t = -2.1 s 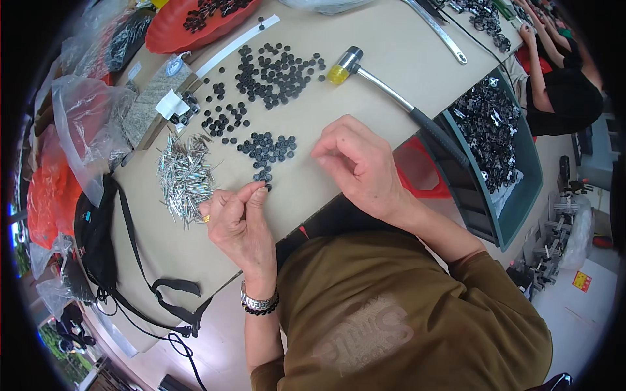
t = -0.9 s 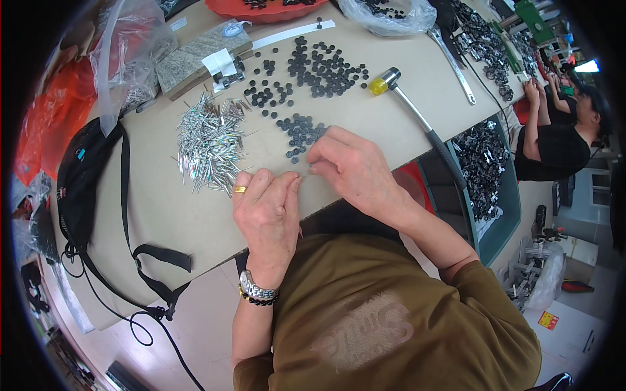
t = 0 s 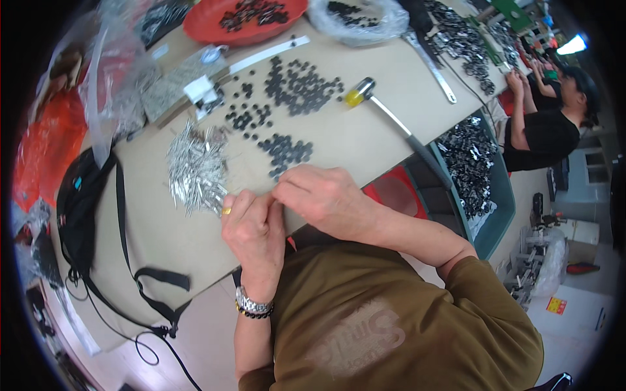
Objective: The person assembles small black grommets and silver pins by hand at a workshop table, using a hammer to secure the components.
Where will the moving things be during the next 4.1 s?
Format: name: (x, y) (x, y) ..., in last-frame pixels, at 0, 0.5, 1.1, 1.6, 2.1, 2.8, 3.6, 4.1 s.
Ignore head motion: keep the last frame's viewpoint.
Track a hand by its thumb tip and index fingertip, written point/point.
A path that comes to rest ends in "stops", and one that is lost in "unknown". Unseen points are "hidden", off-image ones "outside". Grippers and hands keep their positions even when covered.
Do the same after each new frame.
hammer with yellow tip: (403, 129) (397, 123) (354, 175) (387, 136) (400, 118) (408, 124) stops
small black grommet: (274, 194) (271, 192) (271, 193) (261, 179) hidden hidden hidden hidden
left hand: (274, 202)/(272, 198) (270, 199)/(266, 197) (272, 199)/(267, 197) (258, 177)/(253, 176) (220, 4)/(199, 3) (209, 225)/(202, 206) (218, 219)/(214, 223) (203, 205)/(202, 207)
right hand: (290, 198)/(282, 191) (383, 124)/(382, 105) (332, 181)/(309, 167) (373, 134)/(371, 118) (386, 111)/(384, 97) (332, 181)/(301, 171) (314, 188)/(312, 182) (309, 182)/(312, 175)

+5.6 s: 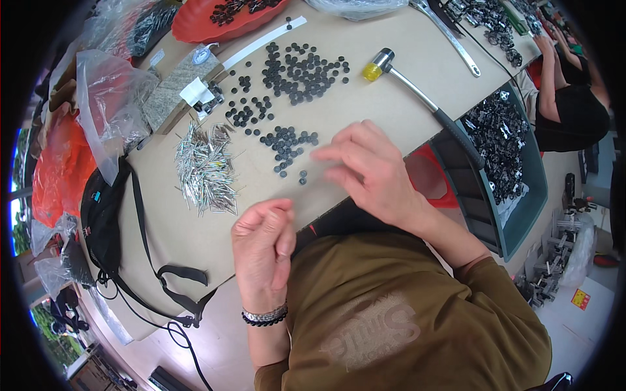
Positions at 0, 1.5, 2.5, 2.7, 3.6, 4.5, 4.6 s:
left hand: (274, 208)/(285, 202) (340, 246)/(337, 249) (275, 245)/(290, 201) (274, 237)/(263, 223) (297, 199)/(292, 194) (294, 199)/(287, 185) (293, 197)/(286, 181)
right hand: (329, 174)/(322, 158) (326, 185)/(312, 177) (302, 188)/(297, 183) (295, 157)/(295, 150) (294, 166)/(295, 157) (300, 166)/(294, 159) (298, 168)/(291, 161)

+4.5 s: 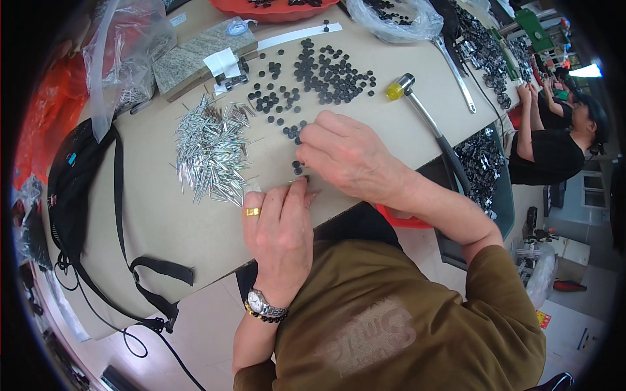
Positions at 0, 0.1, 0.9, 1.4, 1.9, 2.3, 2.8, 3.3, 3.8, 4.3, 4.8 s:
left hand: (302, 198)/(301, 181) (300, 196)/(299, 178) (292, 188)/(291, 184) (296, 177)/(292, 172) (286, 210)/(289, 190) (291, 210)/(299, 191) (304, 195)/(312, 183) (226, 202)/(224, 193) (226, 209)/(222, 204) (254, 209)/(249, 211) (317, 211)/(308, 215)
right hand: (317, 165)/(314, 156) (316, 166)/(312, 157) (314, 158)/(304, 146) (310, 157)/(313, 153) (306, 164)/(306, 157) (303, 161)/(304, 152) (343, 130)/(343, 121) (342, 135)/(337, 132) (354, 148)/(338, 137) (301, 213)/(291, 204) (340, 173)/(345, 170)

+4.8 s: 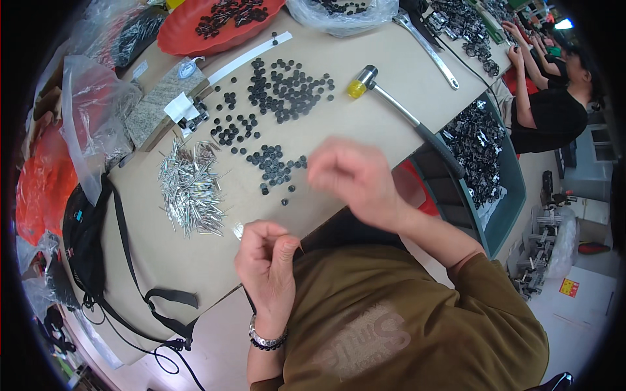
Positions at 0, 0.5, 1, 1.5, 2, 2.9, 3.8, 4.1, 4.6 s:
left hand: (291, 231)/(285, 234) (211, 238)/(208, 246) (206, 238)/(202, 246) (228, 209)/(225, 208) (282, 227)/(277, 236) (234, 234)/(220, 237) (236, 236)/(223, 237) (223, 236)/(211, 235) (219, 232)/(216, 230)
right hand: (308, 190)/(311, 186) (310, 152)/(311, 151) (314, 153)/(312, 153) (315, 159)/(314, 155) (312, 220)/(305, 209) (309, 163)/(312, 158) (306, 163)/(306, 162) (311, 162)/(307, 156) (311, 193)/(294, 180)

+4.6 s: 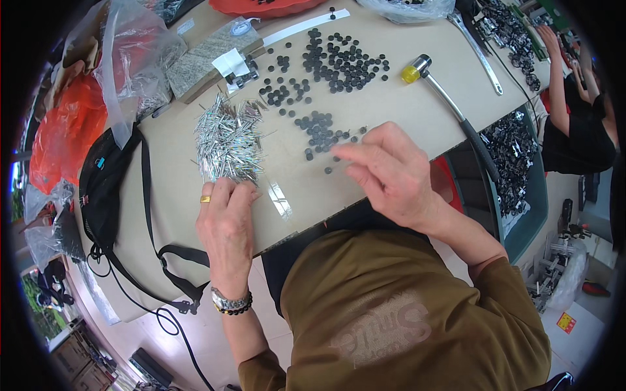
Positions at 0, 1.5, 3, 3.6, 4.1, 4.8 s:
silver pin: hidden (339, 199) hidden (343, 125) stops
left hand: (250, 194)/(247, 191) (318, 196)/(327, 191) (273, 198)/(282, 196) (311, 205)/(309, 200) (317, 199)/(316, 195) (272, 210)/(289, 211)
right hand: (354, 165)/(342, 149) (350, 186)/(353, 187) (349, 140)/(342, 133) (333, 185)/(326, 174) (350, 169)/(357, 166) (336, 126)/(344, 125)

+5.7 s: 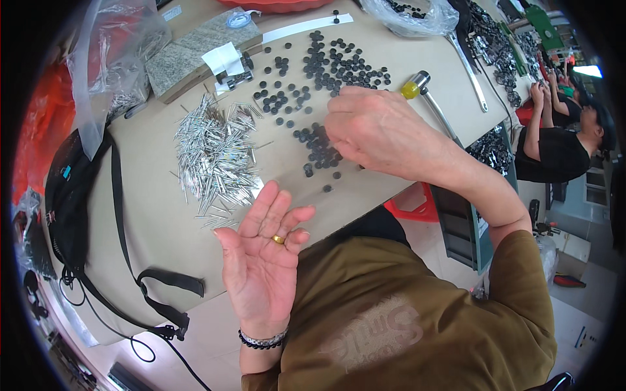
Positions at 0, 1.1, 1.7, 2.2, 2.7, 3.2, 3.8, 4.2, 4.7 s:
hammer with yellow tip: (449, 129) (449, 129) (449, 129) (449, 129) (449, 129) (449, 129) (436, 153) (418, 190) (429, 163)
left hand: (208, 228)/(268, 186) (291, 195)/(288, 184) (314, 195)/(310, 182) (313, 196)/(314, 191) (312, 197)/(314, 194) (310, 198)/(308, 200) (313, 193)/(308, 196) (313, 198)/(308, 199) (308, 193)/(304, 194)
right hand: (341, 138)/(346, 136) (337, 151)/(334, 146) (374, 145)/(374, 129) (353, 173)/(356, 164) (326, 201)/(328, 192) (339, 195)/(337, 171) (421, 152)/(421, 135) (392, 196)/(367, 178) (409, 162)/(402, 136)

